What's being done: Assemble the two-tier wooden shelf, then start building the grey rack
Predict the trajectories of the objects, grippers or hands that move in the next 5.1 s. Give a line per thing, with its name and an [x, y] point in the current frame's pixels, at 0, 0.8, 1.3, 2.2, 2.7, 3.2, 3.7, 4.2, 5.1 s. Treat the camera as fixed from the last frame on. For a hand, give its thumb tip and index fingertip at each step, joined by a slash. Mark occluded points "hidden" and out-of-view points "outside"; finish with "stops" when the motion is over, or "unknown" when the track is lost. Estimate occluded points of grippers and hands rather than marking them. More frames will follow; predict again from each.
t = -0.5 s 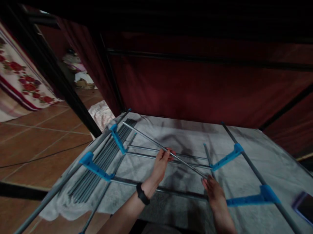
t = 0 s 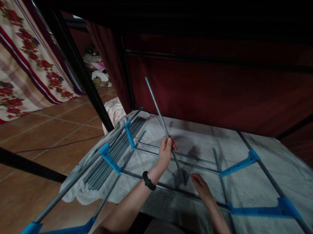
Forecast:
grey metal rod: [166, 133] [198, 125] [187, 151] [167, 159] [170, 156] [170, 160] [173, 166] [177, 170] [183, 173]
left hand: [170, 138]/[173, 139] [185, 136]/[189, 138] [184, 154]/[184, 154] [166, 162]/[167, 161] [167, 160]/[167, 159] [165, 163]/[166, 161] [161, 167]/[162, 165] [162, 171]/[163, 169] [156, 168]/[163, 165]
right hand: [192, 178]/[191, 177] [208, 160]/[206, 157] [212, 151]/[208, 148] [191, 153]/[193, 155] [192, 144]/[194, 147] [192, 161]/[195, 164] [194, 166]/[194, 171] [202, 174]/[202, 174] unknown

